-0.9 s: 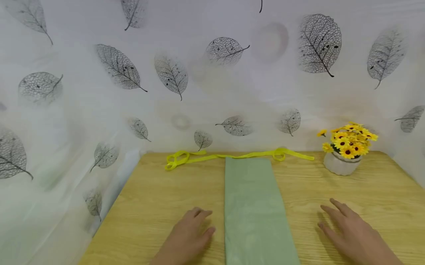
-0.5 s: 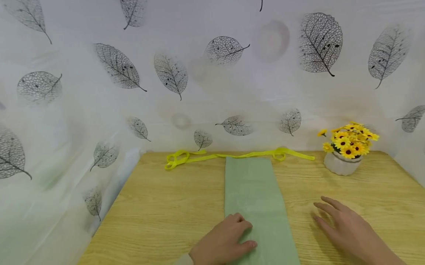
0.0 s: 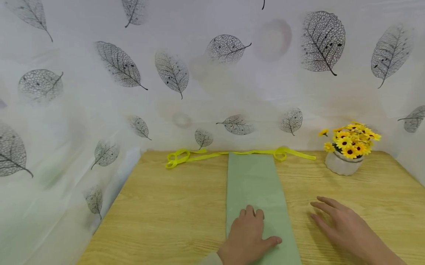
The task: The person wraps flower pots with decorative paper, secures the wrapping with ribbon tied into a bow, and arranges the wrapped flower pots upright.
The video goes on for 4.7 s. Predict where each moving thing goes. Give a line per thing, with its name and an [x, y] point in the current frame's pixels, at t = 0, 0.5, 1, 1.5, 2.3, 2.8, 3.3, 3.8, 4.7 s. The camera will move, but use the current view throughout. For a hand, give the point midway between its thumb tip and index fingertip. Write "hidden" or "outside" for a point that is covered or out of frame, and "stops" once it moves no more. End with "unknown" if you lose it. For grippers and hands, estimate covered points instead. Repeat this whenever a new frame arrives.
left hand: [272, 232] [273, 239] [262, 223] [263, 230] [234, 222] [223, 233] [201, 226] [200, 231] [210, 238]
right hand: [311, 212] [309, 214] [298, 224] [287, 242] [315, 251] [320, 250] [322, 250] [323, 250] [325, 248]

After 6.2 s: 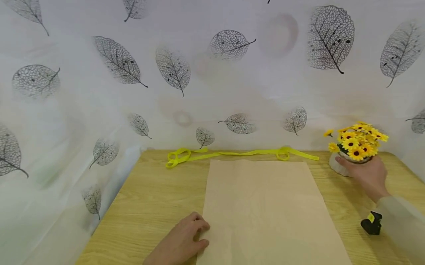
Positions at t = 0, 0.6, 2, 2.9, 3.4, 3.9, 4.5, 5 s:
white pot of yellow flowers: [353, 152] [353, 151] [327, 154] [286, 165] [263, 170] [243, 178] [239, 184] [242, 185]
left hand: [210, 238] [210, 238] [196, 206] [189, 206] [185, 207] [185, 207] [185, 207] [190, 207]
right hand: [355, 154] [359, 155] [325, 155] [285, 167] [263, 170] [247, 178] [245, 181] [248, 183]

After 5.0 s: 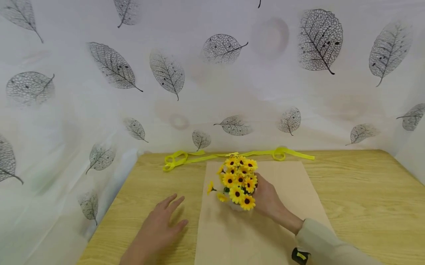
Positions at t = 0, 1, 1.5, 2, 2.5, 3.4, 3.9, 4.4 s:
white pot of yellow flowers: [238, 186] [237, 187] [236, 187] [237, 188] [234, 186] [224, 184] [221, 191] [218, 192]
left hand: [187, 210] [235, 201] [241, 197] [239, 194] [239, 191] [233, 186] [233, 189] [231, 191]
right hand: [244, 184] [257, 192] [255, 193] [255, 192] [253, 191] [251, 186] [244, 185] [239, 184]

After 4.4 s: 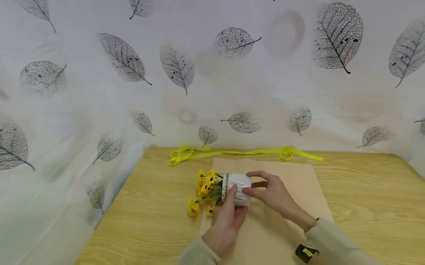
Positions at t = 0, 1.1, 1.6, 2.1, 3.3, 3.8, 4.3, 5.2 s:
green and tan wrapping paper: [265, 211] [265, 211] [265, 211] hidden [267, 205] [262, 205] [257, 205] [236, 194]
white pot of yellow flowers: [223, 189] [223, 185] [225, 185] [225, 186] [227, 182] [226, 182] [201, 176] [201, 176]
left hand: [237, 189] [242, 200] [236, 186] [236, 186] [238, 183] [238, 183] [231, 154] [207, 175]

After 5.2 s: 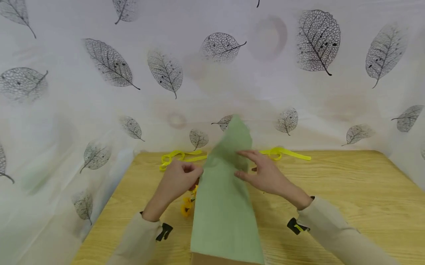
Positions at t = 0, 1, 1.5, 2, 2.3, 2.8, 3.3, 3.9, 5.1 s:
green and tan wrapping paper: [226, 195] [222, 196] [221, 198] [222, 197] [218, 192] [222, 182] [227, 182] [235, 187] [235, 191]
white pot of yellow flowers: [191, 199] [191, 199] [191, 199] [191, 199] [189, 179] [207, 156] [213, 156] [229, 159] [228, 163]
left hand: [198, 178] [202, 207] [197, 204] [224, 200] [233, 201] [227, 186] [227, 182] [237, 192] [188, 195]
right hand: [236, 162] [237, 148] [238, 152] [234, 177] [234, 181] [232, 184] [237, 180] [247, 191] [237, 197]

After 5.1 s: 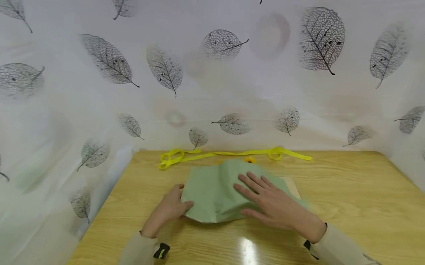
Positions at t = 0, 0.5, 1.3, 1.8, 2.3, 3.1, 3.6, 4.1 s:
green and tan wrapping paper: [236, 192] [236, 192] [237, 191] [241, 190] [240, 190] [241, 191] [245, 191] [253, 190]
left hand: [187, 195] [188, 191] [190, 183] [201, 171] [204, 170] [208, 169] [217, 168] [244, 170]
right hand: [237, 198] [240, 199] [229, 207] [230, 208] [239, 199] [249, 200] [257, 201] [256, 202]

